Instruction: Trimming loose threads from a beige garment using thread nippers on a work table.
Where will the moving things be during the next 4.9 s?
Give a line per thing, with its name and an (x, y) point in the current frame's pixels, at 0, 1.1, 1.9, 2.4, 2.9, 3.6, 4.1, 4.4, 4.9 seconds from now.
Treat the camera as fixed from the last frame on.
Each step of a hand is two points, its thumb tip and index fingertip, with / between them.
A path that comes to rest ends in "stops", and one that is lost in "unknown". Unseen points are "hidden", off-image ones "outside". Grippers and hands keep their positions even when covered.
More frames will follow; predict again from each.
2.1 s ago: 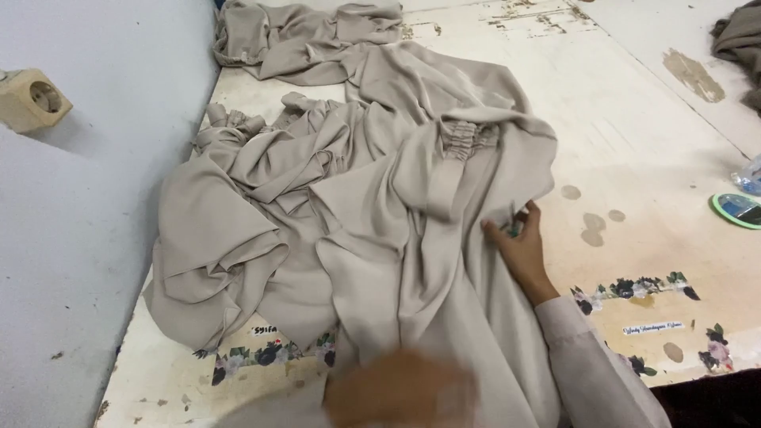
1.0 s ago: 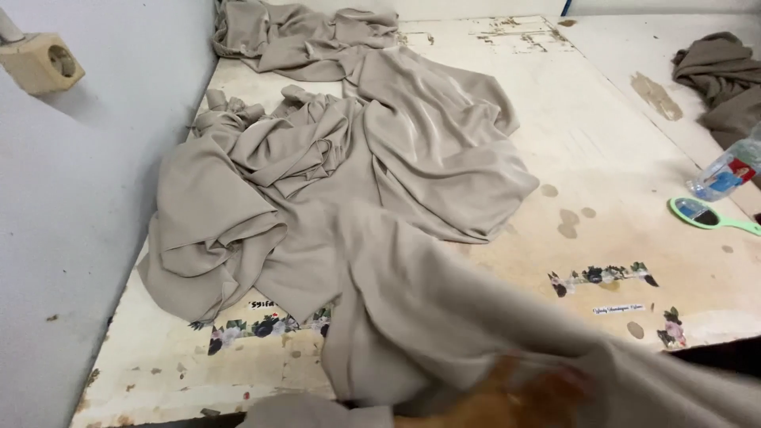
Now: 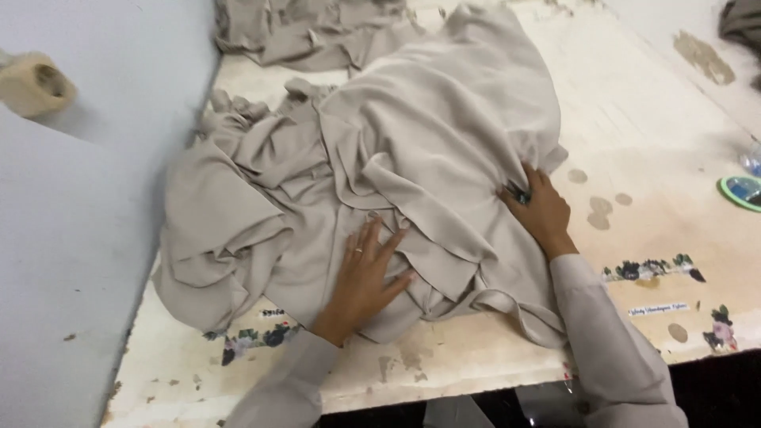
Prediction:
beige garment: (446, 178) (443, 186) (434, 192) (431, 204) (468, 210) (484, 225) (463, 194) (448, 189) (457, 189)
teal and black thread nippers: (520, 194) (465, 241) (475, 245) (612, 200) (624, 213) (642, 231) (665, 158) (681, 111) (543, 310)
left hand: (413, 277)/(404, 229) (381, 261)/(383, 251) (354, 249)/(352, 240) (208, 233)/(215, 232) (236, 225)/(207, 227) (333, 222)/(331, 226) (221, 167)/(227, 150) (319, 153)/(278, 100) (308, 233)/(316, 220)
right hand: (494, 195)/(521, 165) (445, 254)/(452, 236) (454, 271)/(459, 232) (598, 195)/(598, 190) outside/(758, 271) (617, 239)/(628, 221) unknown

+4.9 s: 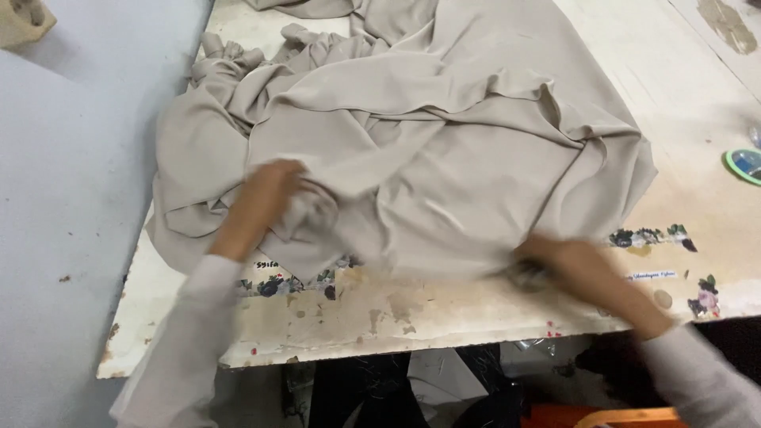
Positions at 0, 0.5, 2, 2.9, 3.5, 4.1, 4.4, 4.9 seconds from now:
beige garment: (452, 149) (451, 172) (443, 182) (435, 186) (390, 182) (380, 192) (367, 183) (374, 154)
teal and black thread nippers: (529, 272) (723, 256) (449, 325) (566, 350) (618, 296) (679, 231) (707, 202) hidden
left hand: (301, 189)/(309, 176) (280, 267)/(278, 238) (422, 337)/(413, 333) (471, 371)/(465, 370) (529, 268)/(556, 271) (428, 242)/(441, 226) (244, 180)/(211, 76) (208, 121)/(207, 73)
right hand: (540, 281)/(521, 261) (691, 249)/(685, 224) (455, 333)/(433, 317) (535, 325)/(544, 339) unknown

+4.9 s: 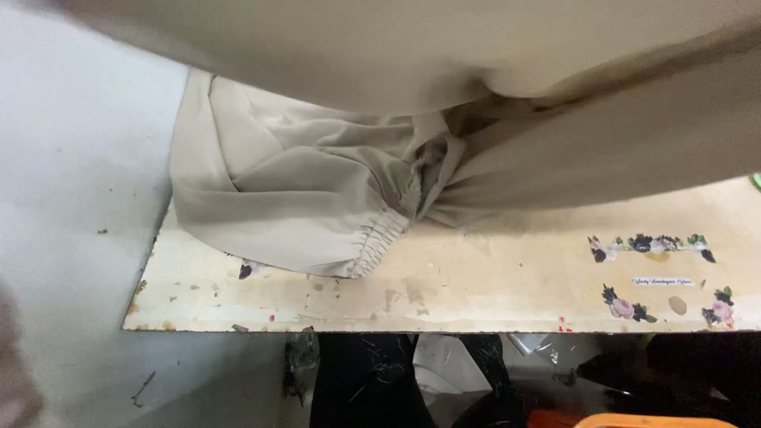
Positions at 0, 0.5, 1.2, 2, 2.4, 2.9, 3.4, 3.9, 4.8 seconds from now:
beige garment: (416, 131) (403, 159) (408, 161) (407, 148) (403, 151) (400, 159) stops
teal and black thread nippers: hidden hidden (630, 246) (551, 250) (535, 248) (549, 256) (514, 251) (538, 267) (504, 251)
left hand: (270, 83)/(270, 40) (79, 59)/(77, 32) (478, 249)/(450, 227) (454, 229)/(450, 214) (457, 216)/(440, 223) (446, 213)/(459, 206) (444, 212)/(467, 209) (448, 205)/(449, 226) (474, 236)/(438, 236)

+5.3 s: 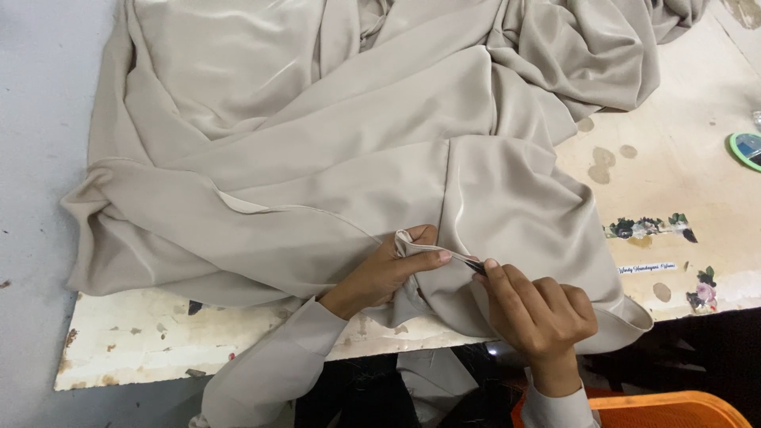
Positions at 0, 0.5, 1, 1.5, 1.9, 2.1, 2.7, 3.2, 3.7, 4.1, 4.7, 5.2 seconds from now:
beige garment: (357, 166) (360, 171) (357, 168) (356, 169) (357, 173) (360, 172) (361, 172) (359, 173) (358, 174) (353, 172) (340, 165) (355, 162)
teal and black thread nippers: (479, 267) (478, 267) (533, 267) (495, 261) (486, 267) (485, 266) (475, 271) (478, 266) (469, 265) (499, 278) (486, 266) (469, 249)
left hand: (450, 255)/(410, 255) (449, 258)/(415, 255) (439, 232)/(436, 221) (443, 248)/(448, 242) (441, 250)/(453, 244) (440, 245)/(457, 248) (449, 245)/(464, 262) (443, 245)/(458, 258) (446, 254)/(468, 265) (444, 259)/(453, 261) (444, 267)/(411, 246) (447, 269)/(418, 248)
right hand: (482, 271)/(490, 262) (484, 273)/(491, 261) (515, 257)/(521, 243) (490, 261)/(494, 244) (491, 269)/(495, 256) (490, 272)/(496, 259) (474, 277)/(484, 257) (477, 274)/(490, 258) (470, 273)/(481, 258) (481, 270)/(485, 257) (472, 261)/(482, 243) (472, 250)/(475, 240)

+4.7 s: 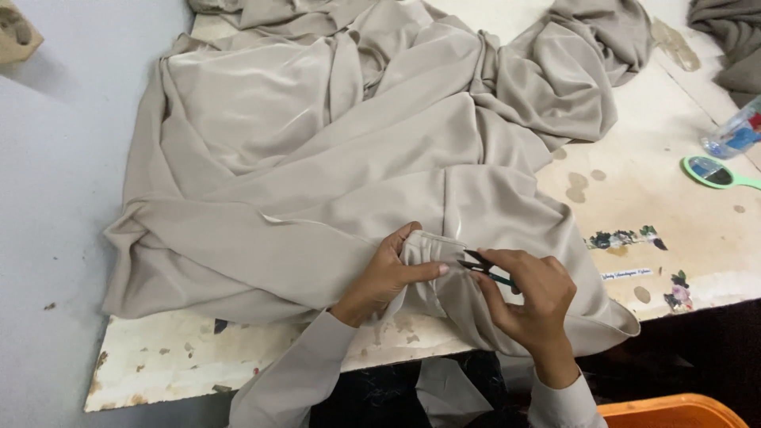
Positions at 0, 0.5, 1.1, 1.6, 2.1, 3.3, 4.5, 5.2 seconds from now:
teal and black thread nippers: (487, 269) (472, 256) (464, 258) (461, 262) (467, 273) (464, 255) (492, 282) (459, 261)
left hand: (453, 271)/(423, 256) (455, 274)/(428, 258) (455, 278)/(431, 268) (460, 280)/(437, 272) (457, 282)/(441, 271) (454, 267)/(427, 254) (430, 254)/(434, 265) (423, 248)/(433, 269)
right hand: (476, 266)/(483, 249) (475, 256)/(476, 248) (474, 259)/(474, 254) (475, 260)/(469, 258) (462, 263)/(465, 248) (463, 257)/(466, 244) (481, 283)/(471, 275) (462, 261)/(467, 253)

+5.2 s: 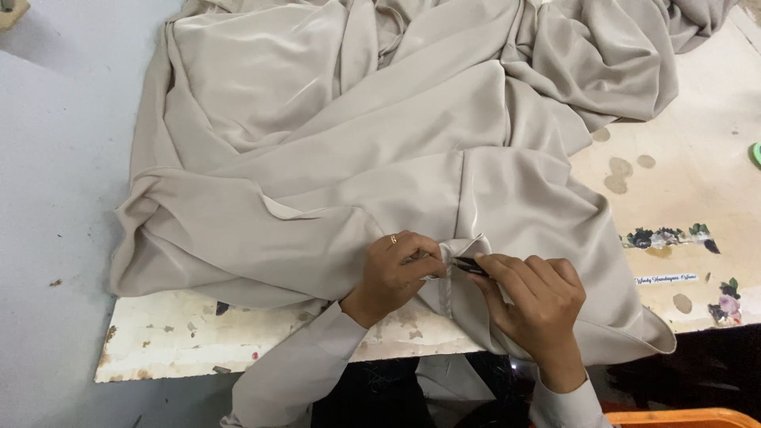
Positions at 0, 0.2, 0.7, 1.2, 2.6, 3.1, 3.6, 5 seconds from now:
teal and black thread nippers: (471, 266) (466, 263) (546, 254) (487, 247) (505, 264) (622, 261) (591, 271) (463, 227)
left hand: (432, 246)/(441, 271) (434, 248)/(438, 271) (459, 271)/(427, 259) (464, 261)/(434, 244) (445, 259)/(422, 254) (396, 230)/(361, 229) (493, 269)/(484, 251) (453, 244)/(430, 231)
right hand: (474, 266)/(481, 257) (469, 262)/(477, 254) (506, 243)/(512, 247) (484, 248)/(489, 234) (498, 268)/(495, 242) (595, 243)/(601, 245) (566, 259)/(565, 252) (473, 227)/(472, 219)

